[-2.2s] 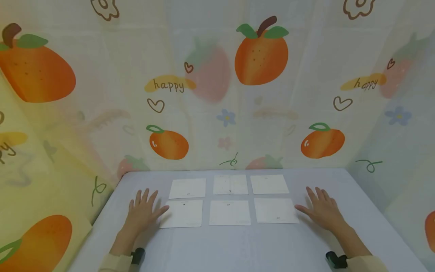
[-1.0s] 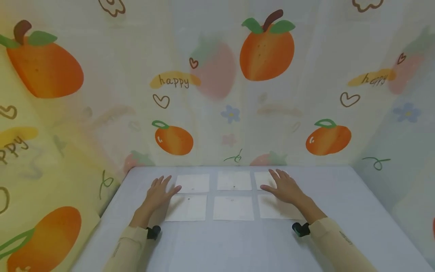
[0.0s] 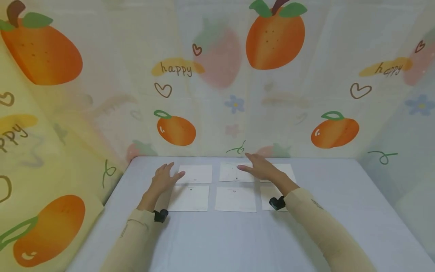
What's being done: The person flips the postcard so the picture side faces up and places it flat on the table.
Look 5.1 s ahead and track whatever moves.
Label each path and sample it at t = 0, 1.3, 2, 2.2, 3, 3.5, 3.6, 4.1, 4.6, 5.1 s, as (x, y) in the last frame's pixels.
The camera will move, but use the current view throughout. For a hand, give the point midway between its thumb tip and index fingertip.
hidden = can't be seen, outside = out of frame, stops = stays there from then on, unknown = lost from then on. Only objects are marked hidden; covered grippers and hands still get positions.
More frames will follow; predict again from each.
right hand: (238, 160) (212, 160) (207, 165) (208, 167) (211, 173) (212, 173) (211, 173) (210, 170) (209, 167) (209, 164)

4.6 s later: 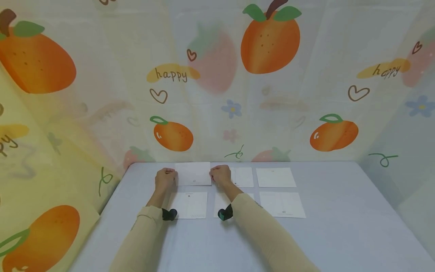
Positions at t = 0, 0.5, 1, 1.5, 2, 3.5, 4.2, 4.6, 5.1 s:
left hand: (171, 172) (171, 170) (170, 168) (171, 169) (171, 171) (173, 179) (171, 181) (172, 178) (177, 172)
right hand: (207, 171) (207, 169) (208, 167) (208, 169) (209, 172) (207, 179) (207, 178) (210, 174) (223, 166)

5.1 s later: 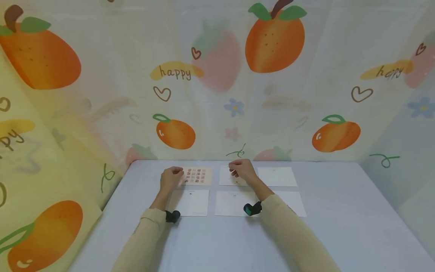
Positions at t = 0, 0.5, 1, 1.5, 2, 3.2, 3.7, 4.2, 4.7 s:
left hand: (179, 170) (192, 170) (205, 173) (211, 175) (216, 176) stops
right hand: (225, 165) (237, 168) (245, 170) (249, 172) (249, 174) (249, 175) (249, 177) stops

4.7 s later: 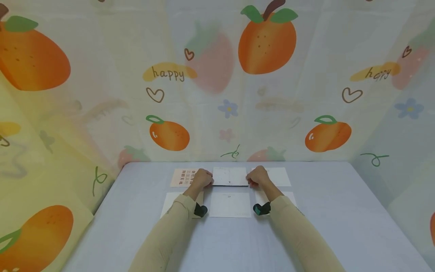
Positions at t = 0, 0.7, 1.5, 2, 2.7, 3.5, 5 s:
left hand: (209, 179) (209, 176) (209, 174) (209, 173) (207, 169) (208, 172) (209, 175)
right hand: (243, 179) (245, 177) (245, 174) (244, 170) (246, 167) (245, 169) (244, 174)

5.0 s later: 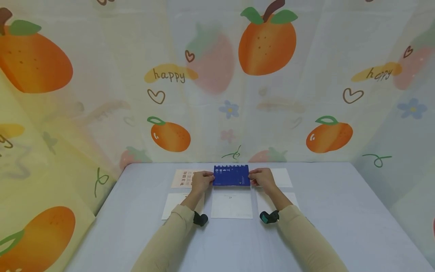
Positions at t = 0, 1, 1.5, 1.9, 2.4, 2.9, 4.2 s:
left hand: (210, 176) (210, 180) (211, 180) (214, 178) (227, 177) (239, 179) (251, 187)
right hand: (245, 175) (244, 179) (244, 180) (248, 177) (257, 171) (269, 172) (283, 178)

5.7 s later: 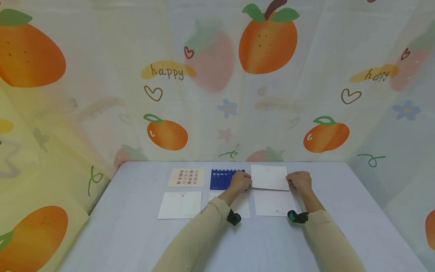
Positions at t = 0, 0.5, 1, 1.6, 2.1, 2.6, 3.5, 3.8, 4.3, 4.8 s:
left hand: (247, 180) (247, 177) (247, 175) (247, 171) (247, 170) (247, 170) (246, 175) (248, 177) (247, 183) (248, 181)
right hand: (283, 177) (283, 173) (284, 170) (285, 169) (287, 166) (287, 168) (284, 174) (284, 176) stops

